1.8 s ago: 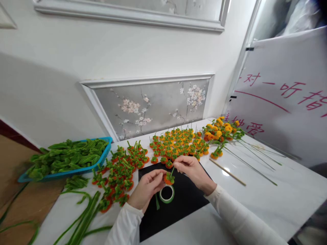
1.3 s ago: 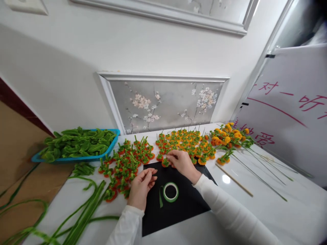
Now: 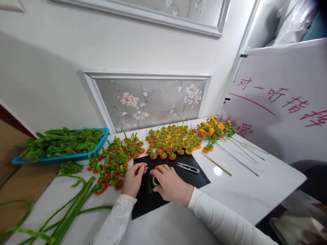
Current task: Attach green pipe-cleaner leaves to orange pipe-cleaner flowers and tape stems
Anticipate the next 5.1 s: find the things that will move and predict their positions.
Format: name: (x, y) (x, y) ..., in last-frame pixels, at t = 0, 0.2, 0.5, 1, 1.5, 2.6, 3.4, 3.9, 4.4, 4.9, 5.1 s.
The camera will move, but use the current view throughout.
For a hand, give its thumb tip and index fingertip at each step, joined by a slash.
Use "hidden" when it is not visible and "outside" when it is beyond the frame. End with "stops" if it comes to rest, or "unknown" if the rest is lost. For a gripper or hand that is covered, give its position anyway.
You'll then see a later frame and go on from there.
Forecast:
orange pipe-cleaner flower with green leaves: (119, 184) (119, 184) (119, 184) (119, 184) (119, 184) (121, 190) (155, 175) (157, 177) (158, 178) (160, 185) (160, 185)
roll of green floral tape: (156, 180) (167, 175) (174, 176) (174, 177) hidden hidden hidden hidden hidden hidden hidden
metal thread snips: (188, 167) (188, 167) (185, 165) (192, 166) (199, 166) stops
left hand: (146, 165)/(147, 164) (148, 165)/(149, 165) (154, 171)/(153, 172) (159, 181)/(158, 183) (152, 183)/(156, 184) (125, 183)/(125, 185) (159, 178)/(158, 169) (162, 181)/(159, 175) (160, 179)/(159, 175) (163, 182)/(160, 179) (163, 182)/(159, 178)
right hand: (154, 189)/(150, 174) (166, 185)/(160, 169) (183, 166)/(181, 160) (176, 157)/(172, 160) (159, 182)/(153, 177) (161, 178)/(158, 181) (159, 179)/(154, 172) (161, 174)/(160, 177) (162, 177)/(160, 179) (163, 180)/(157, 184) (163, 180)/(160, 184)

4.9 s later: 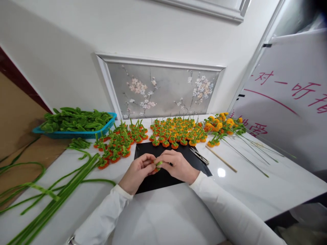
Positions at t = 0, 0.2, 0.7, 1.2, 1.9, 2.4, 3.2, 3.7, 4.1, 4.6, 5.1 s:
orange pipe-cleaner flower with green leaves: (156, 167) (157, 167) (157, 163) (158, 171) (159, 165) (157, 166) (156, 173) (153, 178) (155, 167) (155, 174) (155, 164)
left hand: (160, 164)/(157, 161) (159, 164)/(156, 161) (163, 166)/(161, 162) (159, 169)/(160, 168) (161, 165)/(159, 157) (157, 159)/(156, 157) (161, 169)/(161, 170) (159, 169)/(159, 168) (162, 173)/(160, 164) (157, 169)/(159, 169) (160, 168)/(158, 158)
right hand: (160, 162)/(154, 165) (160, 163)/(157, 166) (161, 161)/(165, 166) (161, 165)/(160, 170) (162, 162)/(162, 163) (162, 161)/(163, 165) (161, 167)/(160, 167) (158, 172)/(155, 176) (159, 166)/(160, 169) (159, 169)/(157, 168) (160, 160)/(159, 164)

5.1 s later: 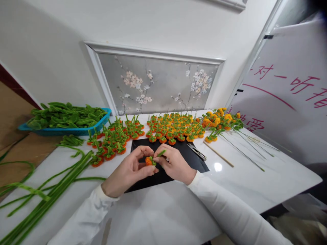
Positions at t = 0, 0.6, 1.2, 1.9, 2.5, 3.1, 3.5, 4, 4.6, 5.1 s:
orange pipe-cleaner flower with green leaves: (150, 161) (150, 164) (152, 166) (151, 165) (149, 178) (149, 174) (150, 164) (148, 163) (151, 172) (150, 176)
left hand: (155, 166)/(154, 155) (151, 156)/(153, 158) (152, 161)/(153, 161) (157, 171)/(153, 174) (156, 175)/(154, 179) (150, 163)/(156, 162) (157, 167)/(157, 166) (156, 166)/(154, 155) (154, 167)/(154, 169) (155, 171)/(150, 178)
right hand: (156, 157)/(154, 161) (156, 161)/(155, 164) (157, 158)/(154, 161) (155, 165)/(152, 166) (154, 169)/(147, 169) (156, 164)/(156, 167) (158, 159)/(159, 162) (156, 160)/(157, 162) (155, 160)/(156, 163) (155, 165)/(153, 166)

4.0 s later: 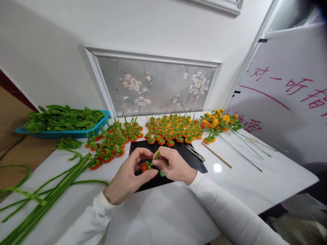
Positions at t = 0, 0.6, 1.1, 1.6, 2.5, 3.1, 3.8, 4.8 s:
orange pipe-cleaner flower with green leaves: (147, 165) (149, 174) (148, 179) (148, 182) (150, 158) (142, 170) (146, 167) (154, 157)
roll of green floral tape: (163, 172) (161, 170) (162, 171) (164, 166) (167, 157) (167, 157) hidden hidden
left hand: (154, 168)/(153, 157) (153, 169)/(152, 171) (154, 173)/(149, 180) (153, 173)/(145, 182) (159, 154)/(157, 158) (153, 166)/(148, 170) (155, 164)/(153, 166) (160, 162)/(158, 160)
right hand: (155, 162)/(156, 164) (154, 162)/(155, 165) (154, 167)/(152, 168) (154, 166)/(146, 165) (161, 147)/(158, 146) (172, 152)/(167, 154) (159, 158)/(157, 151) (159, 155)/(157, 158)

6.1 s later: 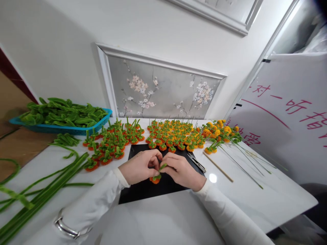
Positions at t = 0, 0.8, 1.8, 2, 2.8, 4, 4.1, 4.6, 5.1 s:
left hand: (159, 174)/(163, 164) (160, 172)/(167, 155) (162, 173)/(167, 154) (162, 173)/(168, 154) (164, 169)/(170, 152) (163, 166)/(170, 155) (162, 167)/(170, 155) (164, 168)/(169, 156) (166, 168)/(170, 152)
right hand: (163, 167)/(160, 172) (164, 166)/(161, 170) (166, 165)/(163, 171) (166, 166)/(163, 171) (167, 163)/(165, 168) stops

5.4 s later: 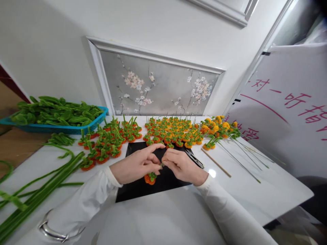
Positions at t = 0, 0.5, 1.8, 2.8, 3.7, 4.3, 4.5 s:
orange pipe-cleaner flower with green leaves: (150, 178) (147, 177) (149, 182) (147, 192) (148, 192) (148, 195) (147, 195)
metal thread snips: (195, 159) (195, 159) (195, 159) (195, 157) (170, 200) (168, 194) (168, 193)
left hand: (162, 168)/(166, 148) (160, 169)/(166, 150) (162, 173)/(166, 152) (162, 176)/(159, 173) (163, 173)/(158, 170) (162, 176)/(160, 169) (162, 177)/(161, 169)
right hand: (166, 161)/(165, 168) (165, 161)/(162, 167) (163, 165)/(162, 172) (202, 158)/(200, 158) (171, 184)/(159, 192) (167, 181)/(160, 189) (166, 180)/(161, 189)

